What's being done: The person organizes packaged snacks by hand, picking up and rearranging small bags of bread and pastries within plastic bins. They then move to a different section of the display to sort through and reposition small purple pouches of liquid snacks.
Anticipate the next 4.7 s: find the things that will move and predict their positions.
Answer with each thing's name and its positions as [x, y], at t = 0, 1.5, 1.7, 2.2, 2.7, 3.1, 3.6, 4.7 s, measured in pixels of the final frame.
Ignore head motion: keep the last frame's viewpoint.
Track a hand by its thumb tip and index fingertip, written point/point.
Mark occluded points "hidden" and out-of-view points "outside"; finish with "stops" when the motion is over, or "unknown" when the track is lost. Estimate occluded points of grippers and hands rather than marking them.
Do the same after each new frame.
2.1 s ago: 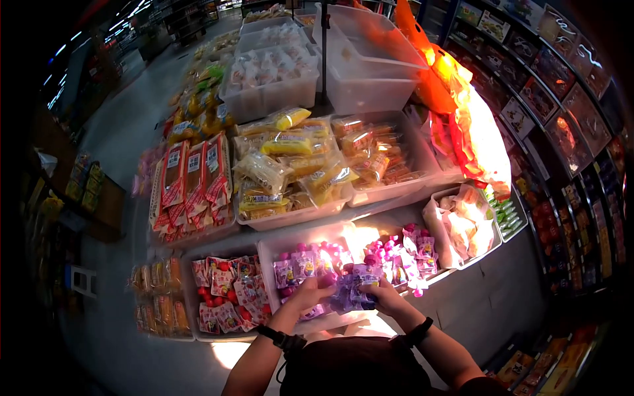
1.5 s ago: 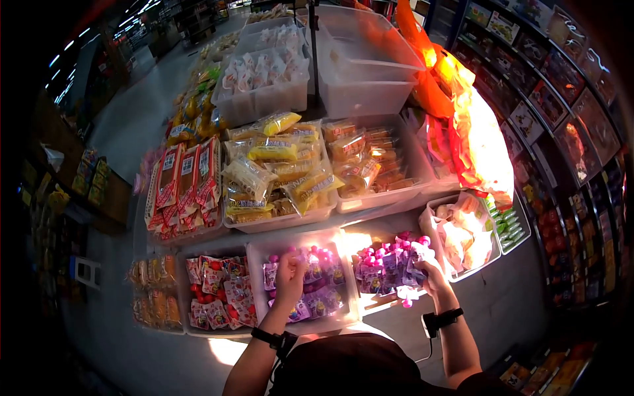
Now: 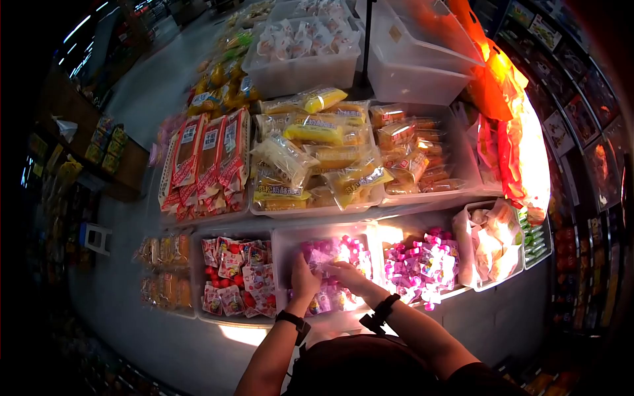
bunch of purple spouted pouches: [325, 259] [357, 295] [368, 293] [354, 287] [401, 272] [401, 263] [371, 269] [373, 275]
left hand: [319, 269]/[303, 253] [316, 267]/[313, 270] [314, 267]/[302, 266] [318, 290]/[316, 274] [335, 282]/[330, 269] [326, 259]/[310, 247] [336, 264]/[325, 254] [343, 275]/[339, 269]
right hand: [326, 267]/[325, 268] [354, 299]/[345, 285] [365, 296]/[360, 272] [355, 286]/[348, 278] [398, 266]/[395, 257] [389, 258]/[400, 251] [373, 275]/[376, 264] [374, 281]/[369, 273]

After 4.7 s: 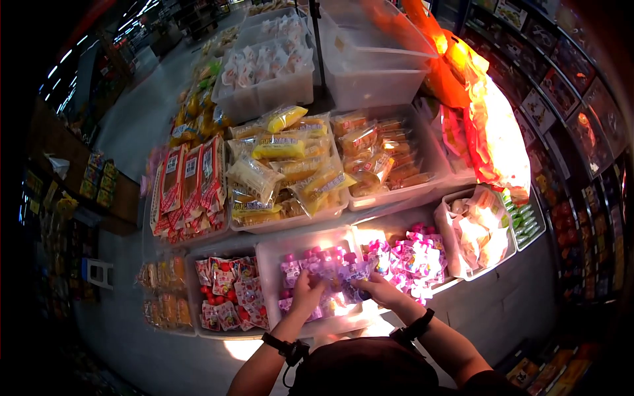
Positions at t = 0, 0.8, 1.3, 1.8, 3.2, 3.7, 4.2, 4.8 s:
bunch of purple spouted pouches: [353, 276] [394, 280] [354, 295] [361, 282] [362, 280] [359, 280] stops
left hand: [325, 280]/[322, 275] [352, 273]/[338, 249] [330, 279]/[332, 273] [263, 369]/[265, 368] [259, 336]/[256, 334] [259, 328]/[255, 325] [259, 323]/[252, 320] [257, 318]/[249, 315]
right hand: [354, 282]/[349, 275] [395, 282]/[392, 265] [354, 298]/[343, 289] [362, 278]/[355, 271] [366, 271]/[357, 269] [360, 273]/[352, 270] [364, 270]/[356, 268] [360, 274]/[351, 271]

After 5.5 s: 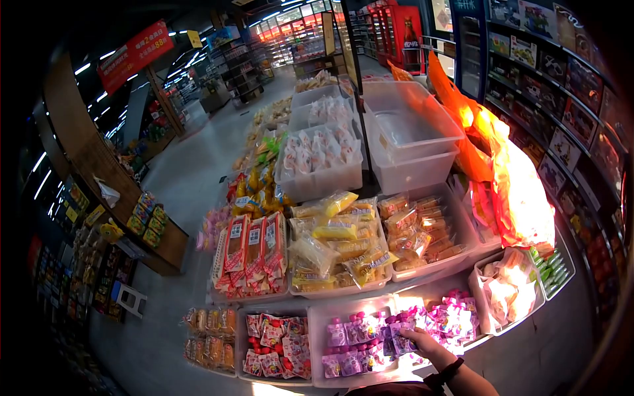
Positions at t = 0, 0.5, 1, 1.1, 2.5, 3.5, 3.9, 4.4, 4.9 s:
bunch of purple spouted pouches: [398, 338] [400, 340] [411, 343] [415, 344] [409, 352] [410, 352] [409, 352] [374, 344] [385, 335]
purple spouted pouch: hidden hidden hidden hidden hidden hidden hidden [357, 344] [335, 329]
left hand: [302, 372]/[290, 367] [300, 388]/[289, 382] [368, 345]/[368, 326] [380, 341]/[380, 321] [353, 342]/[355, 323] [360, 338]/[359, 322] [367, 336]/[369, 326] [357, 342]/[360, 336] [332, 331]/[327, 328]
right hand: [401, 330]/[396, 330] [403, 335]/[396, 332] [413, 337]/[408, 334] [417, 339]/[413, 335] [409, 348]/[405, 345] [413, 348]/[408, 344] [409, 348]/[405, 346] [372, 342]/[368, 340] [383, 333]/[379, 331]

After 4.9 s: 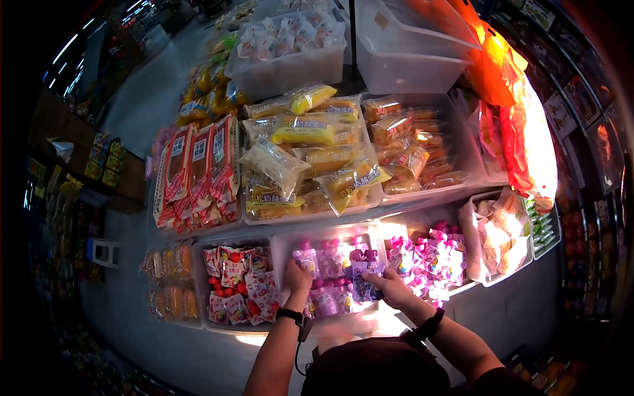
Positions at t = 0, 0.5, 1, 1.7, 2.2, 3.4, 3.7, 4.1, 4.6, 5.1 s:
bunch of purple spouted pouches: [368, 277] [366, 276] [351, 275] [360, 279] [335, 262] stops
left hand: [302, 264]/[296, 260] [319, 277]/[303, 258] [328, 273]/[330, 274] [312, 266]/[307, 259] [324, 278]/[317, 256] [329, 312]/[335, 294] [316, 308]/[319, 287] [316, 304]/[319, 291] [326, 301]/[318, 285] [329, 304]/[323, 293]
right hand: [365, 275]/[360, 271] [367, 272]/[364, 268] [356, 273]/[352, 269] [358, 281]/[360, 271] [342, 264]/[346, 257] [359, 295]/[361, 287] [347, 298]/[345, 286] [337, 297]/[335, 289] [341, 304]/[342, 295] [341, 309]/[335, 289]

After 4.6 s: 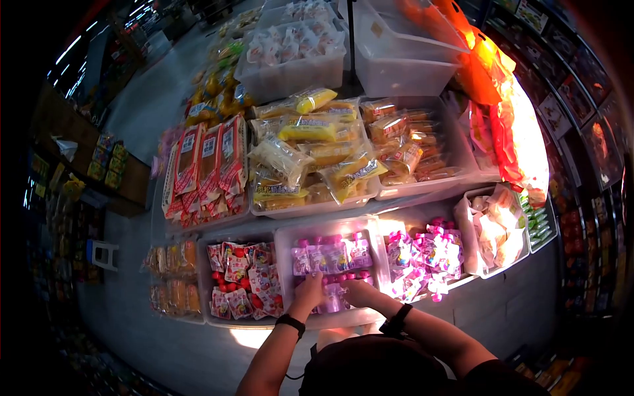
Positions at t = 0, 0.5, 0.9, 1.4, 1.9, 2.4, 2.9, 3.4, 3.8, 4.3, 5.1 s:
purple spouted pouch: [334, 296] [333, 295] [348, 293] [355, 260] [348, 248] [338, 254] stops
purple spouted pouch: hidden hidden hidden hidden hidden [402, 252] [385, 259] [334, 292] [326, 294] [326, 297] [333, 292]
left hand: [328, 295]/[319, 279] [331, 296]/[325, 286] [332, 289]/[336, 285] [349, 260]/[348, 256] [358, 257]/[355, 241] [351, 264]/[350, 245] [313, 292]/[311, 285] [313, 301]/[314, 291] [310, 299]/[312, 292] [314, 295]/[316, 290] [338, 309]/[335, 299]
right hand: [343, 296]/[343, 289] [343, 302]/[336, 283] [350, 285]/[339, 282] [368, 270]/[368, 262] [409, 255]/[411, 243] [401, 252]/[415, 230] [388, 259]/[388, 253] [340, 292]/[333, 283] [333, 292]/[330, 288] [336, 295]/[336, 288] [401, 278]/[408, 266]

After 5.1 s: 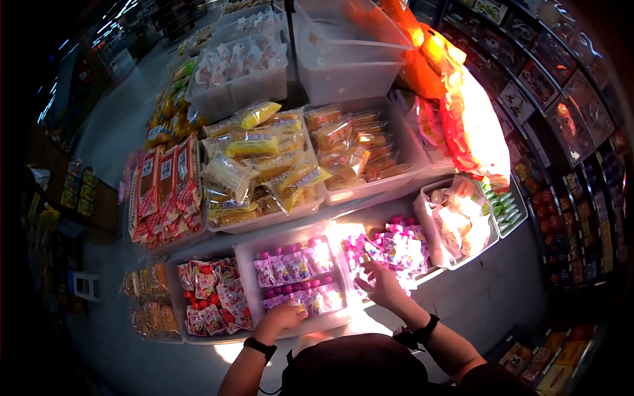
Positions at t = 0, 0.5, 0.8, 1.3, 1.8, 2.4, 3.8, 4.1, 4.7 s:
small bunch of purple pouches: hidden [397, 245] [391, 245] [362, 262] [331, 274] [278, 284] [323, 285] [320, 292] [266, 312]
purple spouted pouch: hidden hidden hidden hidden [383, 276] [335, 280] [331, 301] [332, 299] [316, 300]
left hand: [306, 315]/[302, 306] [326, 287]/[323, 275] [334, 285]/[334, 275] [365, 271]/[363, 255] [345, 284]/[343, 269] [289, 291]/[285, 280] [322, 297]/[326, 286] [323, 305]/[321, 291] [263, 308]/[264, 306]
right hand: [359, 279]/[365, 266] [382, 250]/[410, 235] [385, 251]/[398, 236] [390, 265]/[390, 246] [380, 283]/[384, 281] [344, 275]/[346, 271] [322, 306]/[334, 288] [326, 315]/[342, 291] [328, 299]/[332, 298]

